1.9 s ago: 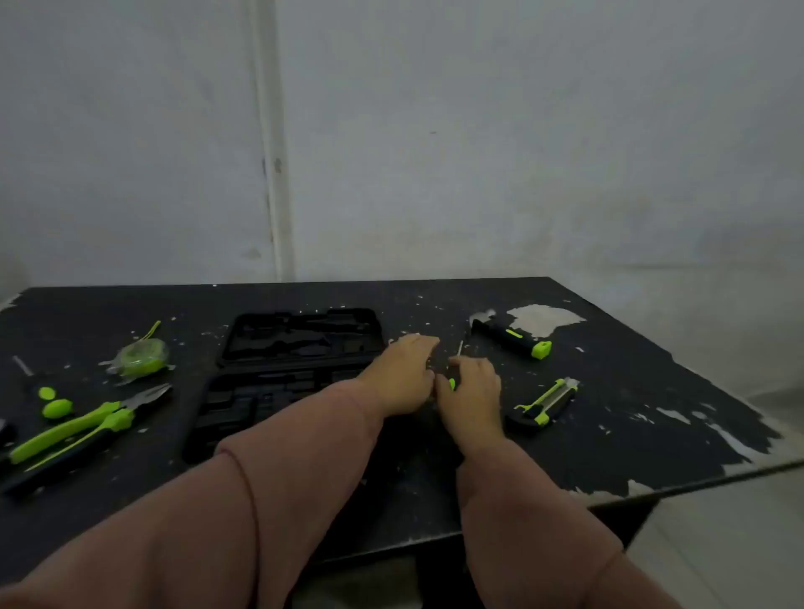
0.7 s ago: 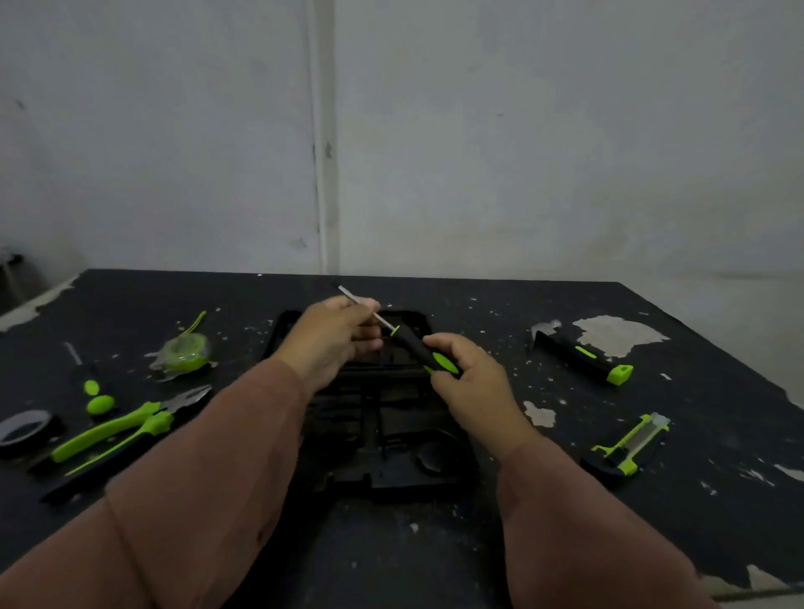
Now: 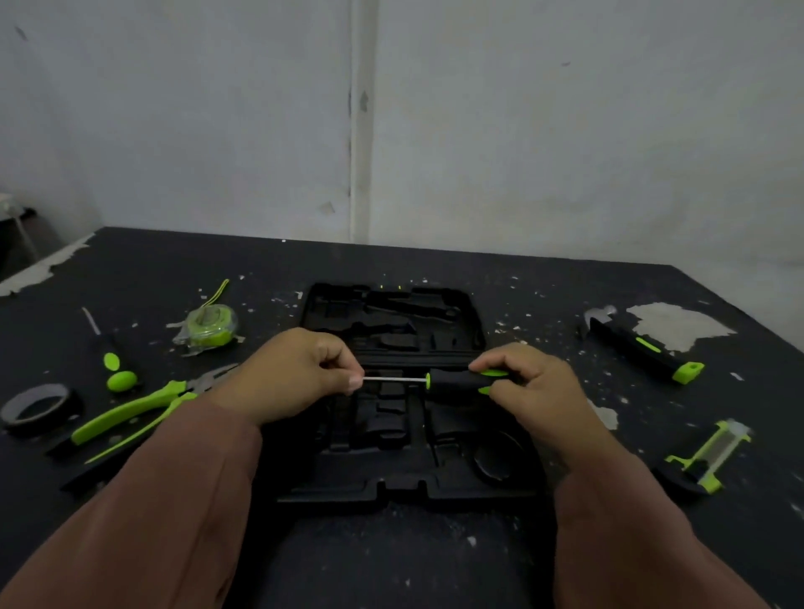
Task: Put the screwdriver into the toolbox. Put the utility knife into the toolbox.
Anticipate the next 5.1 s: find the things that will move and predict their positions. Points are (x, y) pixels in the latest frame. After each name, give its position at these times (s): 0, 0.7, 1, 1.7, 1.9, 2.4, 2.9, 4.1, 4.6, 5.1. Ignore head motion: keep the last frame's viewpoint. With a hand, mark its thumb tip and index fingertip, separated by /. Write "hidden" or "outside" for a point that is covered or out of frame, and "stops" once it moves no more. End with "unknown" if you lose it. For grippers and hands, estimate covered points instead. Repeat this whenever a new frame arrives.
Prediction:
black and green screwdriver: (437, 382) (428, 405) (423, 406) (422, 407) (424, 406) (428, 411) (437, 431) (404, 494) stops
green and black utility knife: (706, 460) (706, 460) (706, 460) (706, 460) (706, 460) (706, 460) (706, 460) (706, 460) (702, 447) (640, 427)
left hand: (358, 379)/(360, 380) (358, 398)/(359, 397) (360, 386)/(361, 391) (359, 383)/(352, 329) (360, 383)/(351, 331) (359, 384)/(352, 334) (359, 385)/(350, 334) (681, 507)/(657, 425) (685, 482)/(672, 443) (651, 447)/(631, 394)
right hand: (492, 388)/(470, 370) (479, 396)/(453, 388) (469, 407)/(452, 399) (463, 402)/(448, 399) (462, 397)/(445, 389) (457, 392)/(444, 388) (460, 397)/(446, 385) (697, 460)/(686, 440) (714, 480)/(686, 461) (662, 467)/(648, 432)

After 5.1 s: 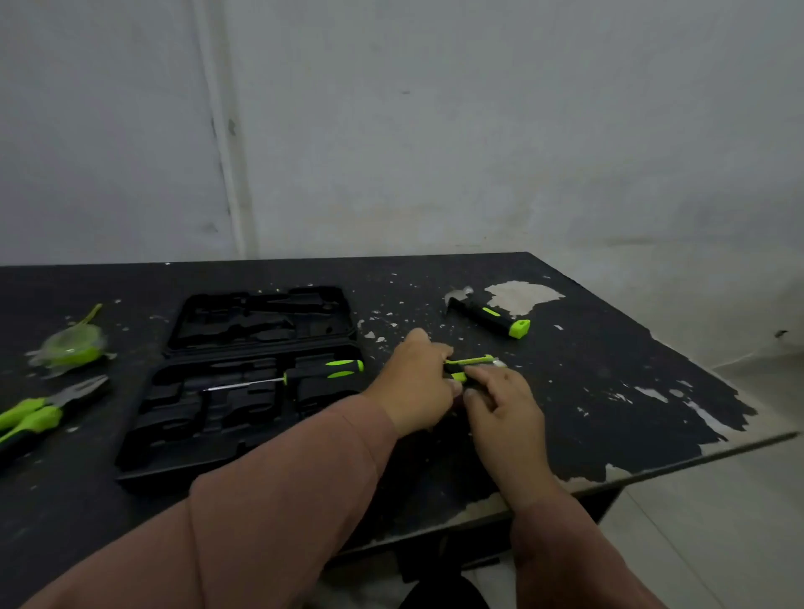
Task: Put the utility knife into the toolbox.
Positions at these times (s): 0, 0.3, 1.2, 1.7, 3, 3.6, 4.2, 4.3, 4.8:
green and black utility knife: (462, 368) (353, 368) (241, 421) (232, 426) (231, 434) (233, 434) (249, 427) stops
left hand: (460, 378)/(451, 343) (328, 375)/(335, 338) (180, 446)/(207, 394) (169, 446)/(199, 403) (215, 428)/(222, 407) (223, 439)/(218, 421) (282, 389)/(274, 367) (312, 376)/(306, 354) (425, 343)/(421, 322)
right hand: (472, 392)/(462, 369) (384, 380)/(379, 349) (269, 419)/(267, 392) (277, 415)/(262, 399) (209, 459)/(249, 451) (190, 465)/(243, 435) (272, 409)/(273, 404) (307, 385)/(305, 379) (442, 324)/(437, 319)

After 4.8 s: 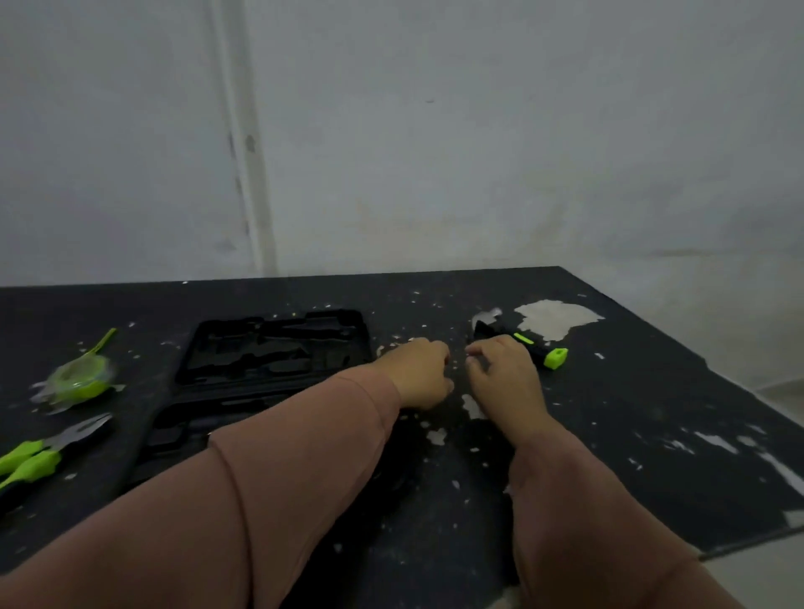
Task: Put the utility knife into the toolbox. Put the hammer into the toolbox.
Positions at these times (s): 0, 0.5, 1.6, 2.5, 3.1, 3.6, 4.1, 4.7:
small claw hammer: (516, 340) (516, 339) (436, 307) (302, 310) (305, 317) (310, 329) stops
left hand: (455, 380)/(449, 354) (489, 353)/(490, 346) (439, 316)/(444, 320) (254, 311)/(260, 303) (263, 319)/(259, 311) (269, 335)/(273, 316) (267, 325)/(273, 320) (267, 314)/(255, 310)
right hand: (473, 357)/(467, 350) (530, 352)/(534, 333) (444, 323)/(442, 305) (351, 299)/(358, 283) (346, 317)/(348, 309) (349, 319)/(350, 316) (352, 331)/(357, 336) (349, 329)/(352, 326)

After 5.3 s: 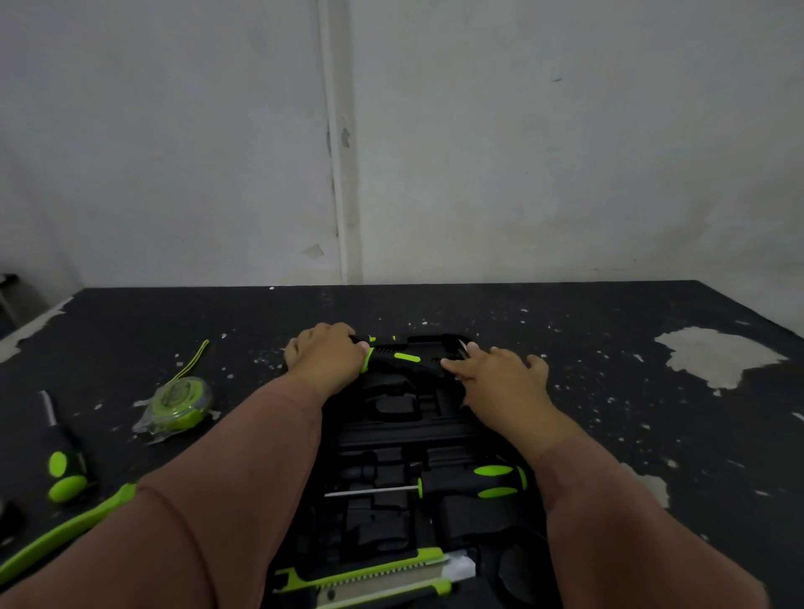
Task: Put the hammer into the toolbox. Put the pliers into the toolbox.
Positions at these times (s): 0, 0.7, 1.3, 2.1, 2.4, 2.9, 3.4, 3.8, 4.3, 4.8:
green and black pliers: (88, 519) (88, 519) (88, 519) (88, 519) (88, 519) (88, 519) (88, 519) (88, 519) (110, 533) (103, 491)
left hand: (363, 341)/(352, 330) (361, 341)/(362, 331) (363, 340)/(363, 331) (363, 339)/(363, 332) (362, 340)/(362, 335) (345, 350)/(339, 327) (230, 487)/(243, 448) (124, 516)/(125, 462) (90, 517)/(113, 485) (84, 496)/(117, 448)
right hand: (467, 379)/(439, 352) (466, 385)/(438, 354) (462, 381)/(446, 357) (454, 380)/(453, 352) (456, 381)/(454, 348) (420, 378)/(416, 358) (211, 523)/(217, 500) (121, 576)/(145, 528) (108, 605)/(132, 559) (48, 586)/(115, 452)

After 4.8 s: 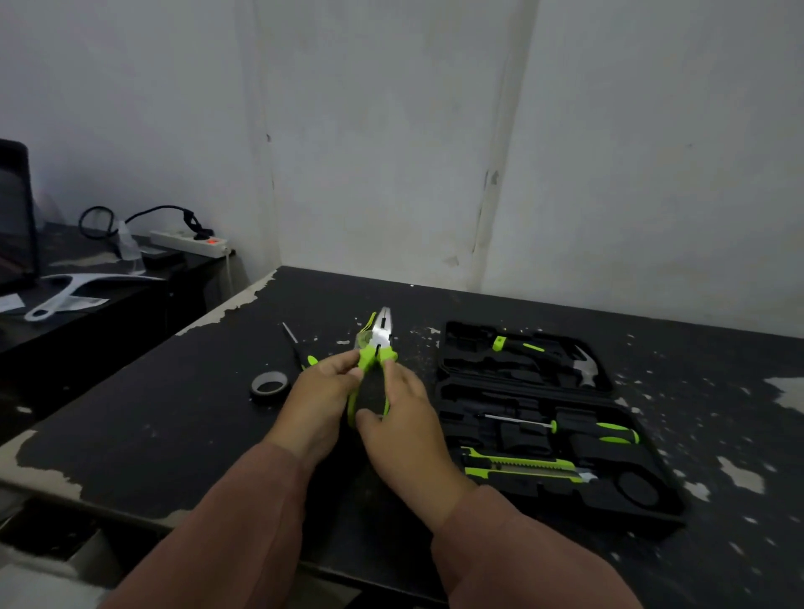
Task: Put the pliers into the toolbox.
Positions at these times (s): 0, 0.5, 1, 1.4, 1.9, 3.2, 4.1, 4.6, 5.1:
green and black pliers: (373, 369) (482, 346) (524, 352) (517, 359) (511, 366) (507, 369) (500, 368) stops
left hand: (360, 370)/(373, 351) (487, 355)/(488, 341) (471, 337)/(482, 321) (475, 353)/(483, 346) (469, 352)/(469, 351) (465, 355)/(465, 350) (469, 358)/(462, 353) (466, 345)/(464, 355) (473, 351)/(467, 346)
right hand: (362, 403)/(387, 346) (476, 376)/(492, 306) (529, 389)/(517, 331) (535, 384)/(505, 338) (531, 380)/(514, 348) (523, 378)/(516, 352) (523, 379)/(510, 352) (519, 374)/(509, 350) (505, 364)/(503, 351)

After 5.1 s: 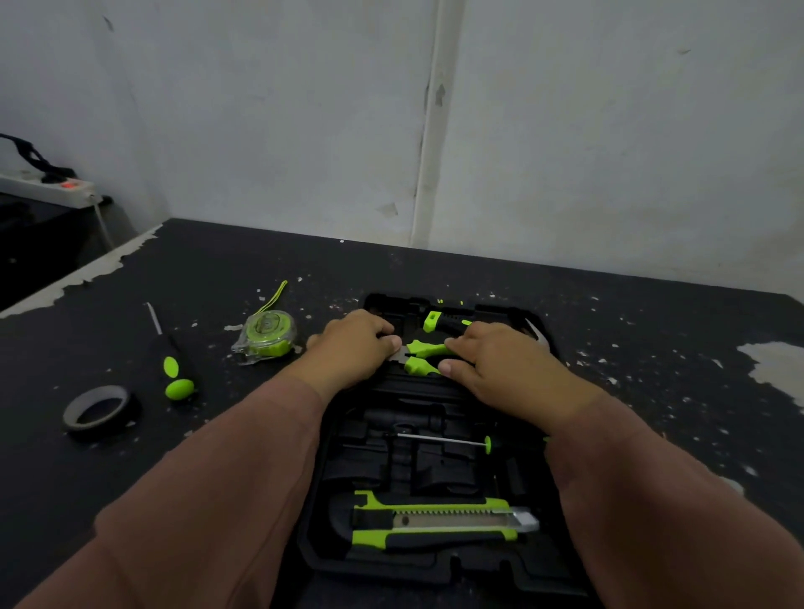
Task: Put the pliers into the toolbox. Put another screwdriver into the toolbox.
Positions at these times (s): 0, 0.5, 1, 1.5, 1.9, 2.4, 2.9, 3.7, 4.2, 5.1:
black and green screwdriver: (167, 352) (167, 352) (167, 352) (167, 352) (167, 352) (167, 352) (167, 352) (171, 353) (197, 353) (389, 318)
left hand: (402, 336)/(397, 327) (399, 339)/(396, 335) (431, 344)/(393, 336) (438, 349)/(393, 338) (439, 353)/(399, 338) (425, 348)/(392, 331) (345, 376)/(334, 349) (161, 377)/(190, 372) (181, 377)/(212, 356) (371, 344)/(373, 329)
right hand: (438, 357)/(440, 335) (438, 350)/(443, 350) (497, 359)/(464, 348) (465, 363)/(473, 357) (455, 371)/(469, 350) (455, 371)/(472, 356) (357, 405)/(376, 363) (185, 393)/(188, 371) (200, 375)/(208, 367) (418, 378)/(410, 361)

